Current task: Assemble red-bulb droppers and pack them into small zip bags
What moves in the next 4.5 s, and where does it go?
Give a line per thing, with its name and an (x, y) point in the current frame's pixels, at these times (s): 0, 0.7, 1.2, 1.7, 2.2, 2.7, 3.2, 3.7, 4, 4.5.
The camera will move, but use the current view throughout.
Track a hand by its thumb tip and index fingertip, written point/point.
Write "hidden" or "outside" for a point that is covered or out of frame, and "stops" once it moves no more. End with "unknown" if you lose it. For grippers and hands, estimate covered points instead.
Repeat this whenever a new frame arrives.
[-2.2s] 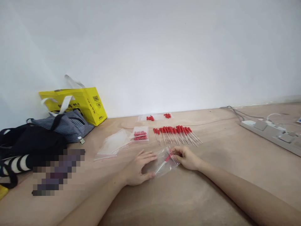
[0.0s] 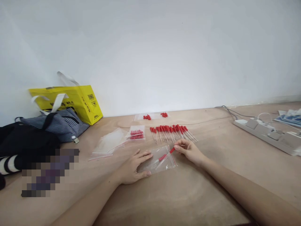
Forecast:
red-bulb dropper: (166, 157) (171, 154) (158, 162) (155, 163) stops
red-bulb dropper: hidden hidden hidden (182, 133) (183, 129) (174, 143) (165, 150) (157, 158) stops
right hand: (175, 147)/(176, 147) (179, 145)/(180, 144) (169, 160)/(171, 160) (178, 129)/(181, 130) (177, 125)/(178, 129) (179, 138)/(180, 136) (173, 143)/(175, 144) (168, 157)/(163, 158) (174, 134)/(173, 135) (165, 129)/(168, 131)

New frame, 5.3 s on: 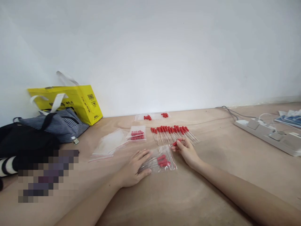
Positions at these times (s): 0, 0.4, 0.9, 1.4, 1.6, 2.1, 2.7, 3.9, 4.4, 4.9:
red-bulb dropper: (168, 148) (158, 157) (156, 158) (155, 157) (155, 157) (155, 157) hidden hidden hidden hidden
red-bulb dropper: hidden hidden hidden (177, 133) (176, 133) (177, 142) (164, 148) (158, 153) (156, 154) hidden
left hand: (150, 171)/(153, 153) (151, 170)/(152, 152) (151, 170)/(151, 152) (151, 171)/(152, 153) (151, 171)/(152, 154) (151, 171)/(152, 153) (151, 170)/(152, 153) (151, 170)/(152, 152) (150, 170)/(149, 148) (149, 170)/(151, 152)
right hand: (176, 139)/(179, 140) (167, 152)/(166, 154) (164, 154)/(163, 157) (172, 128)/(172, 130) (171, 128)/(171, 129) (183, 130)/(185, 133) (173, 140)/(176, 142) (163, 151)/(165, 150) (163, 152)/(163, 155) (166, 160)/(164, 152)

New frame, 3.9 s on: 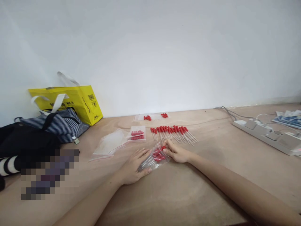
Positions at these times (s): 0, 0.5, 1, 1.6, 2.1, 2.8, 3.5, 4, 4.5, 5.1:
clear zip bag: (155, 158) (156, 160) (155, 158) (152, 157) (154, 155) (150, 155) (145, 153) stops
left hand: (151, 170)/(152, 151) (149, 169)/(149, 148) (149, 169)/(151, 152) (149, 170)/(151, 152) (148, 165)/(152, 151) (150, 162)/(148, 149) (141, 168)/(147, 167) (138, 166)/(143, 167) (147, 162)/(150, 162) (145, 163)/(148, 162)
right hand: (163, 150)/(165, 149) (163, 152)/(162, 154) (166, 159)/(164, 152) (162, 161)/(158, 146) (163, 160)/(158, 148) (165, 161)/(158, 153) (160, 155)/(160, 158) (162, 155)/(161, 158) (156, 159)/(159, 162) (153, 161)/(154, 164)

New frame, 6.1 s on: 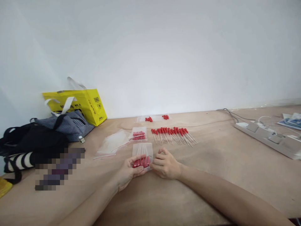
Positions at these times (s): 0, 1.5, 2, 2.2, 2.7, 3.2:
clear zip bag: (142, 157) (139, 129) stops
clear zip bag: hidden (112, 144) (143, 159) (149, 159) (148, 161) (145, 159)
left hand: (145, 169)/(146, 157) (122, 151)/(120, 149) (145, 154)/(145, 157) (158, 161)/(158, 151) (159, 170)/(158, 151) unknown
right hand: (153, 166)/(152, 169) (162, 163)/(160, 164) (164, 158)/(161, 159) (166, 156)/(164, 157) (165, 165)/(164, 165) (165, 181)/(155, 164)

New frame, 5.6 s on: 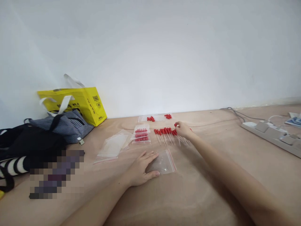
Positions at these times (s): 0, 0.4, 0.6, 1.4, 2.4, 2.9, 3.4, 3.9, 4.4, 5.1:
red-bulb dropper: (178, 132) (179, 145) (170, 155) (163, 168) stops
red-bulb dropper: hidden hidden hidden hidden (185, 146) (170, 155) (180, 146) (179, 149) (161, 165) (160, 165)
left hand: (160, 174)/(160, 155) (161, 173)/(160, 151) (162, 173)/(160, 150) (157, 182)/(159, 158) (155, 180)/(158, 157) (155, 180)/(158, 156) (156, 180)/(158, 152) (155, 181)/(158, 152) stops
right hand: (176, 128)/(174, 127) (182, 140)/(183, 138) (174, 151)/(175, 149) (181, 142)/(179, 144) (189, 131)/(190, 135) (179, 145)/(180, 146) (188, 138)/(189, 140) (187, 139)/(189, 142) (172, 152)/(171, 156) (170, 126)/(171, 128)

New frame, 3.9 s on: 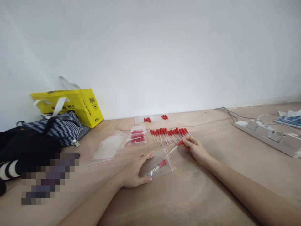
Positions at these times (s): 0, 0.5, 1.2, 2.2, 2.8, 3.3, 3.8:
red-bulb dropper: (174, 149) (156, 165) stops
red-bulb dropper: hidden hidden (169, 135) (155, 163) stops
red-bulb dropper: hidden hidden hidden hidden (167, 135) (170, 133) (175, 146)
left hand: (151, 181)/(153, 153) (151, 183)/(153, 153) (150, 183)/(152, 156) (151, 182)/(153, 154) (147, 183)/(150, 156) (147, 183)/(150, 158) (149, 181)/(151, 156)
right hand: (182, 140)/(184, 142) (167, 153)/(166, 157) (166, 127)/(167, 129) (162, 156)/(161, 160) (163, 130)/(164, 130) (164, 127)/(166, 128) (180, 137)/(181, 138)

